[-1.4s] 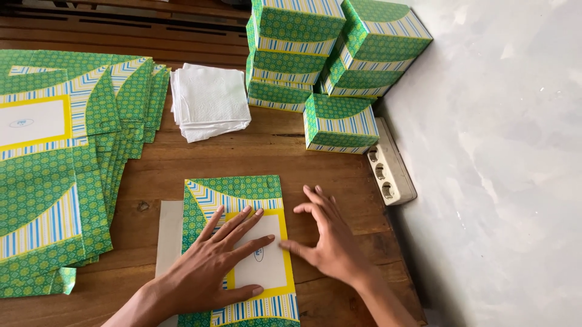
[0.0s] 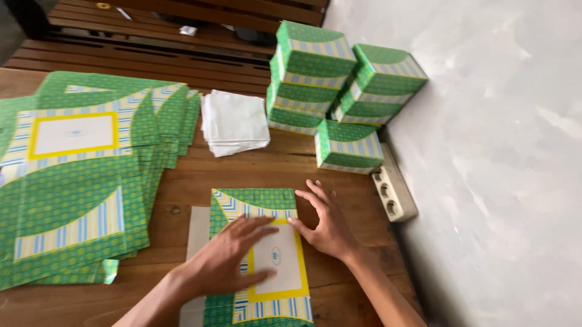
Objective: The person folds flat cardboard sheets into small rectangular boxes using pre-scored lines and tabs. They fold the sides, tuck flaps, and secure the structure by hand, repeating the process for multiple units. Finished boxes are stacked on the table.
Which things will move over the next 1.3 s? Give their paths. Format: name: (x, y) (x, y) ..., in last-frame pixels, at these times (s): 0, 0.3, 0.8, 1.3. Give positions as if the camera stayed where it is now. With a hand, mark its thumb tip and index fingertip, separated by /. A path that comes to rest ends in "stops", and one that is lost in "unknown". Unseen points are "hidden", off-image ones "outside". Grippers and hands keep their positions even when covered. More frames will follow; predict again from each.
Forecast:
left hand: (274, 273)/(279, 227) (233, 255)/(212, 191) (257, 301)/(198, 245) (262, 299)/(207, 251)
right hand: (291, 221)/(296, 195) (288, 216)/(279, 195) stops

